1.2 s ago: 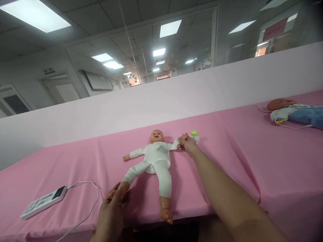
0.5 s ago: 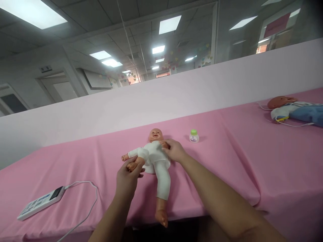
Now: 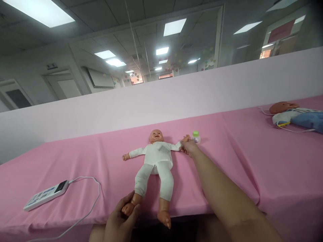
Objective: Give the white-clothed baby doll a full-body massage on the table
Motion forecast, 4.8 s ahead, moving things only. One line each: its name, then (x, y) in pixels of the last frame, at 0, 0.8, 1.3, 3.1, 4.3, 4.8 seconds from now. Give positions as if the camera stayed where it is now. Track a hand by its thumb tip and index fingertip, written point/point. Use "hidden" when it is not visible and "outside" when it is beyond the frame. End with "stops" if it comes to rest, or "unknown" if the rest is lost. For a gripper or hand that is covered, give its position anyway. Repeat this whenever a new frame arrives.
left hand: (138, 207)/(136, 196) (156, 151)/(150, 147) (139, 201)/(133, 188) (139, 190)/(137, 176) (140, 186)/(137, 175) (141, 186)/(137, 174)
right hand: (179, 140)/(182, 138) (164, 152)/(160, 147) (182, 140)/(182, 138) unknown

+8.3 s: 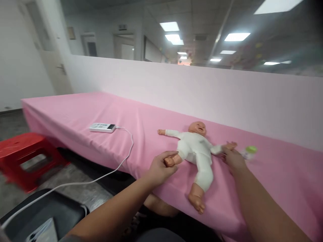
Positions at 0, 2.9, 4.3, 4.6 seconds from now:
left hand: (180, 167)/(179, 153) (181, 164)/(177, 148) (166, 181)/(164, 162) (186, 163)/(182, 146)
right hand: (221, 147)/(225, 143) (224, 145)/(225, 145) (226, 146)/(229, 147) (204, 146)/(202, 140)

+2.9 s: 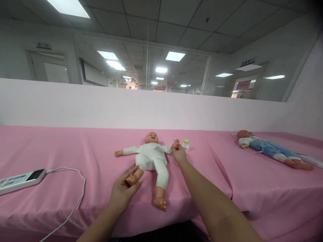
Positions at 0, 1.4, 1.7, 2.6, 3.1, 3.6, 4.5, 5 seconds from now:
baby doll in white clothes: (151, 157) (150, 163) stops
left hand: (142, 179)/(137, 165) (130, 203)/(126, 186) (145, 174)/(139, 162) (136, 198)/(133, 180) (138, 197)/(134, 179) (135, 202)/(131, 183) (133, 220)/(130, 199) (148, 180)/(146, 165)
right hand: (172, 147)/(173, 146) (173, 147)/(175, 147) (159, 153)/(156, 149) (165, 150)/(166, 145) (165, 149)/(166, 145) (171, 149)/(173, 145) unknown

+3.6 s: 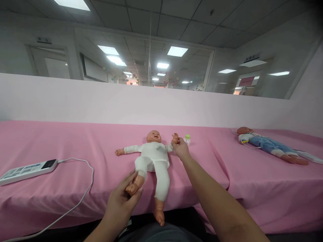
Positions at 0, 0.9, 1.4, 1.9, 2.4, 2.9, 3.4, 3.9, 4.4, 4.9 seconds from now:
left hand: (141, 187)/(137, 172) (139, 202)/(136, 185) (152, 169)/(150, 156) (139, 200)/(138, 184) (150, 179)/(147, 164) (145, 188)/(143, 173) (145, 193)/(143, 177) (155, 166)/(152, 155) (139, 203)/(139, 184) (128, 181)/(125, 169)

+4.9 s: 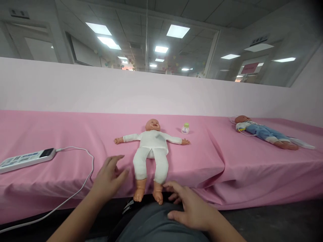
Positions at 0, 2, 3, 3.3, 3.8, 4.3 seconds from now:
left hand: (128, 167)/(124, 156) (128, 131)/(127, 134) (127, 131)/(127, 133) (129, 128)/(128, 130) (147, 139)/(151, 138) (126, 130)/(127, 132)
right hand: (170, 212)/(164, 186) (168, 194)/(162, 176) (167, 179)/(162, 163) (165, 188)/(157, 173) (159, 149)/(158, 138) (164, 186)/(158, 172)

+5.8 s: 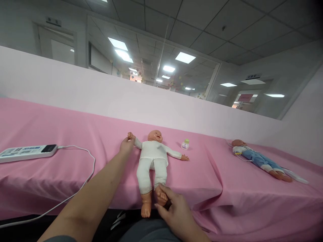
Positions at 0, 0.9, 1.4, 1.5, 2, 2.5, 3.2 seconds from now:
left hand: (134, 137)/(134, 139) (138, 138)/(138, 142) (135, 136)/(135, 140) (139, 139)/(139, 141) (144, 142)/(143, 141) (135, 138)/(134, 141) (145, 142)/(143, 141)
right hand: (160, 205)/(157, 185) (159, 177)/(160, 163) (159, 193)/(158, 175) (160, 183)/(160, 166) (157, 172)/(159, 157) (160, 194)/(159, 176) (163, 170)/(166, 157)

